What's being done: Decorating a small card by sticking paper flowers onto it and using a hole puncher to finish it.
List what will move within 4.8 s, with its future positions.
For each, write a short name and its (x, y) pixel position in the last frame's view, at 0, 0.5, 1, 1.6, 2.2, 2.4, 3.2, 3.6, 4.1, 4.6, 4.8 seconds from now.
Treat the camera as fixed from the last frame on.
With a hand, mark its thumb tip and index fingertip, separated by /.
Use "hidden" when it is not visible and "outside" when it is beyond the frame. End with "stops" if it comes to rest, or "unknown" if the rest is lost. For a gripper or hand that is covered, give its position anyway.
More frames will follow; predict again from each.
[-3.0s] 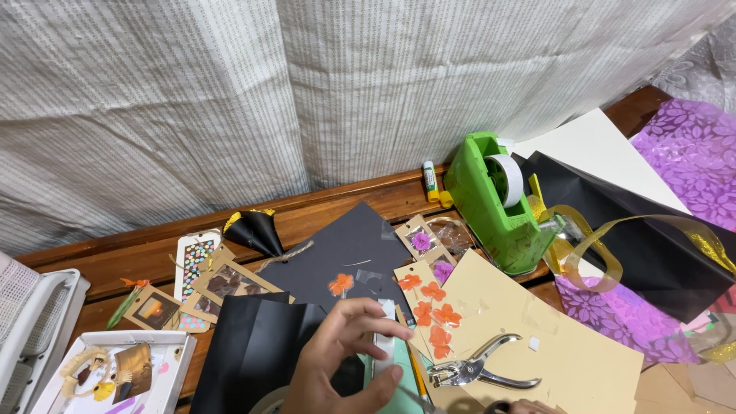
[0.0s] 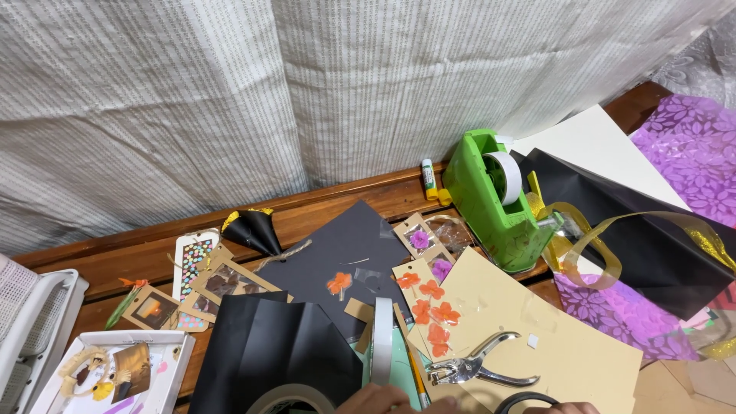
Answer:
tan card tag with orange flowers: (428, 308) (428, 308) (428, 308) (428, 308) (428, 308) (425, 315) (470, 257) (486, 336) (477, 343) (465, 340) (455, 328)
small white tape square: hidden hidden (395, 315) (410, 329) (319, 248) (316, 242) (377, 152) (359, 186) (370, 200) (359, 198) (344, 206)
small white tape square: hidden hidden hidden hidden hidden hidden (525, 145) (548, 171) (503, 191) (478, 192) (498, 214)

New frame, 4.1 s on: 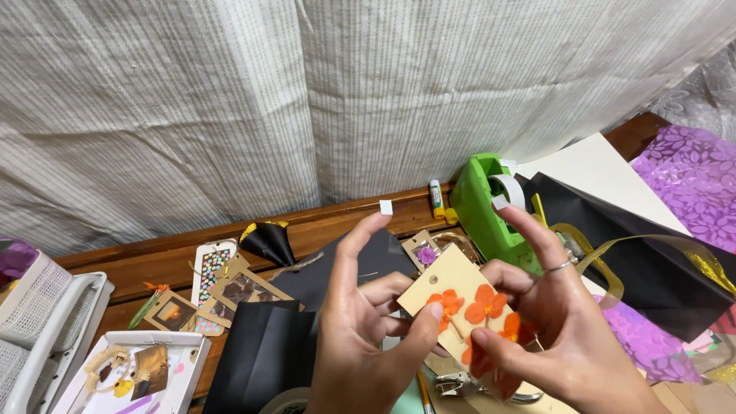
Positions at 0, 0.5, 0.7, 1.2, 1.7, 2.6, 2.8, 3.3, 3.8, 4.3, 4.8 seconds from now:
tan card tag with orange flowers: (474, 317) (466, 318) (458, 302) (454, 293) (457, 291) (450, 305) (453, 304) (449, 306) (449, 299) (452, 296) (466, 287)
small white tape square: (385, 207) (376, 206) (364, 211) (366, 226) (395, 234) (416, 236) (422, 245) (401, 233) (394, 216) (395, 215) hidden
small white tape square: (500, 202) (479, 203) (495, 222) (549, 282) (525, 247) hidden hidden (512, 220) (521, 209) (524, 205) (527, 185)
left hand: (438, 305)/(390, 212) (428, 295)/(382, 214) (422, 295)/(364, 218) (425, 301)/(365, 229) (422, 299)/(394, 233) (419, 302)/(414, 241) (424, 308)/(418, 252) (416, 297)/(398, 238) (436, 306)/(396, 222) (425, 294)/(397, 223) (420, 328)/(458, 295)
right hand: (475, 332)/(498, 205) (464, 328)/(477, 206) (482, 312)/(577, 218) (456, 328)/(548, 280) (461, 322)/(527, 243) (465, 348)/(497, 280) (461, 320)/(522, 251) (469, 321)/(514, 220) (469, 311)/(522, 210) (472, 307)/(523, 208) (489, 291)/(528, 192)

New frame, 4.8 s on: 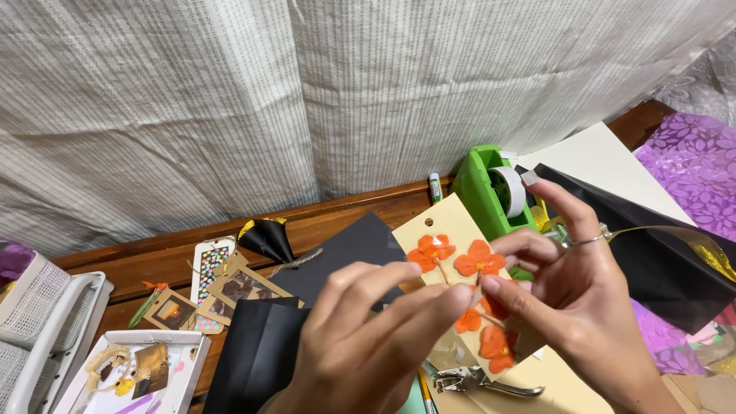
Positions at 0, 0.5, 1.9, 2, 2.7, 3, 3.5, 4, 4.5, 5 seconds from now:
tan card tag with orange flowers: (467, 284) (462, 299) (441, 264) (448, 265) (461, 280) (465, 275) (467, 291) (475, 314) (473, 305) (465, 301)
small white tape square: (529, 177) (530, 195) hidden hidden hidden hidden hidden hidden hidden hidden
left hand: (418, 328)/(458, 294) (464, 325)/(482, 303) (409, 283)/(410, 255) (425, 291)/(425, 271) (446, 325)/(466, 303) (463, 335)/(474, 313) (436, 302)/(437, 271) (444, 315)/(408, 225) (457, 312)/(421, 230) (442, 299)/(406, 227)
right hand: (491, 287)/(531, 185) (495, 309)/(533, 199) (446, 304)/(441, 293) (446, 302)/(442, 296) (449, 304)/(461, 290) (458, 305)/(476, 298) (460, 320)/(489, 224) (464, 301)/(462, 220) (464, 295)/(477, 214) (473, 315)/(465, 303)

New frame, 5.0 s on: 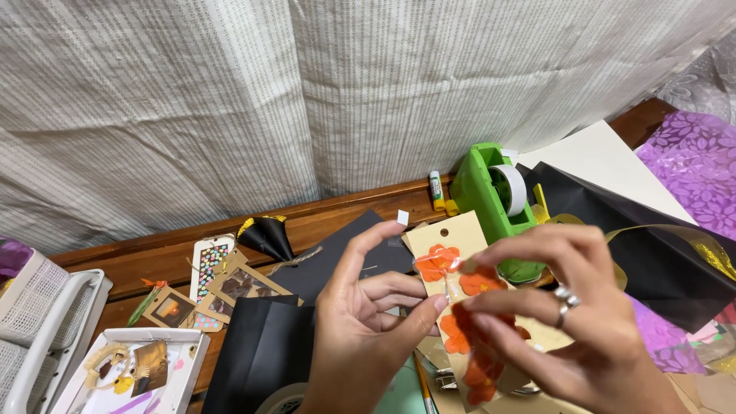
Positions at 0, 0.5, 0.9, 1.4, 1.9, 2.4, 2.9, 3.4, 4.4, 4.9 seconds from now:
tan card tag with orange flowers: (466, 301) (470, 308) (468, 313) (462, 310) (460, 312) (459, 305) (457, 282) (466, 283) (460, 278) (469, 281)
small white tape square: (403, 217) (413, 224) (409, 223) (405, 222) (407, 231) (387, 218) (420, 249) (419, 249) (425, 264) (440, 279)
left hand: (443, 299)/(407, 227) (447, 305)/(419, 233) (446, 307)/(415, 234) (440, 304)/(411, 233) (442, 311)/(408, 241) (439, 306)/(390, 226) (455, 322)/(416, 251) (455, 325)/(412, 252) (450, 320)/(420, 273) (453, 328)/(430, 287)
right hand: (474, 315)/(467, 303) (468, 308)/(456, 286) (460, 303)/(462, 295) (454, 305)/(453, 291) (454, 308)/(464, 293) (456, 310)/(449, 302) (465, 292)/(472, 312) (461, 316)/(477, 308) (461, 315)/(467, 293) (467, 287)/(480, 299)

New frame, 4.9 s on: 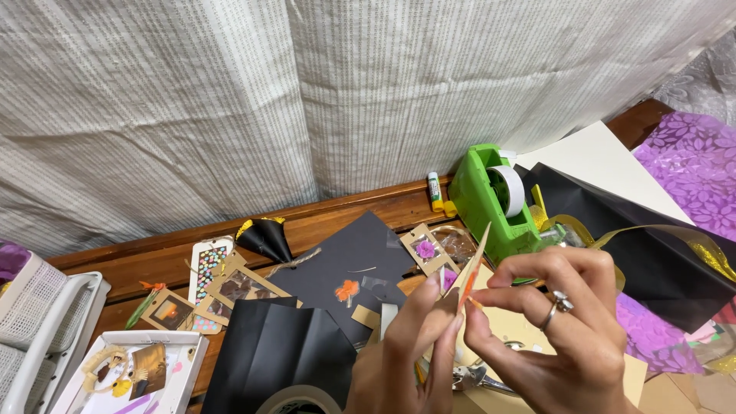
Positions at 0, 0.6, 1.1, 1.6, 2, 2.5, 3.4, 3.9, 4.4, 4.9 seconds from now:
tan card tag with orange flowers: (470, 279) (467, 274) (479, 286) (457, 279) (461, 281) (449, 320) (463, 322) (460, 324) (474, 315) (481, 324)
small white tape square: (442, 277) (420, 273) (438, 290) (362, 235) (366, 234) (382, 215) (405, 230) (390, 227) (398, 225) (418, 232)
left hand: (455, 327)/(432, 286) (450, 316)/(415, 277) (464, 323)/(434, 297) (426, 300)/(364, 247) (430, 299)/(370, 247) (424, 299)/(383, 226) (439, 311)/(406, 234) (434, 306)/(393, 237) (442, 306)/(395, 228) (449, 317)/(415, 239)
right hand: (469, 286)/(482, 298) (464, 299)/(473, 297) (475, 304)/(482, 304) (502, 328)/(495, 364) (502, 343)/(460, 348) (532, 264)/(526, 269) (507, 326)/(455, 307) (470, 332)/(457, 327) (491, 308)/(474, 285) (472, 314)/(473, 316)

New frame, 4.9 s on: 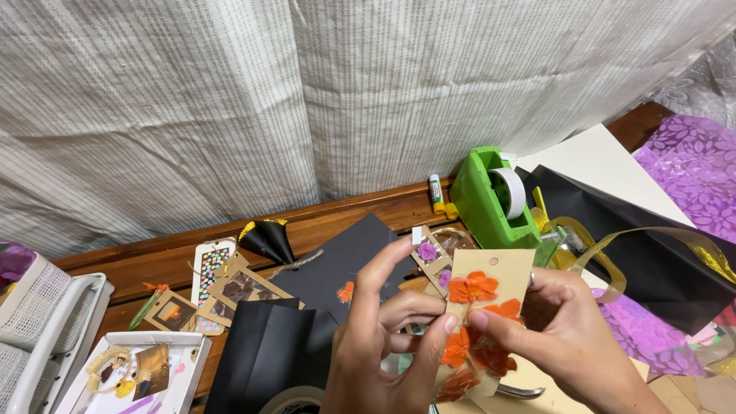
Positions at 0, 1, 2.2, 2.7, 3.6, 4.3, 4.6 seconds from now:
tan card tag with orange flowers: (480, 325) (460, 315) (451, 307) (454, 308) (450, 309) (462, 320) (466, 308)
small white tape square: (416, 235) (409, 216) (417, 223) (417, 224) (408, 222) (427, 235) (430, 237)
left hand: (447, 319)/(414, 241) (443, 303)/(411, 224) (448, 296)/(420, 233) (449, 300)/(420, 232) (446, 294)/(412, 228) (459, 301)/(432, 237) (462, 319)/(429, 239)
right hand: (471, 316)/(472, 318) (446, 290)/(464, 308) (469, 330)/(460, 318) (476, 317)/(473, 311) (471, 318)/(467, 315) (464, 321)/(475, 338) (476, 311)/(469, 325)

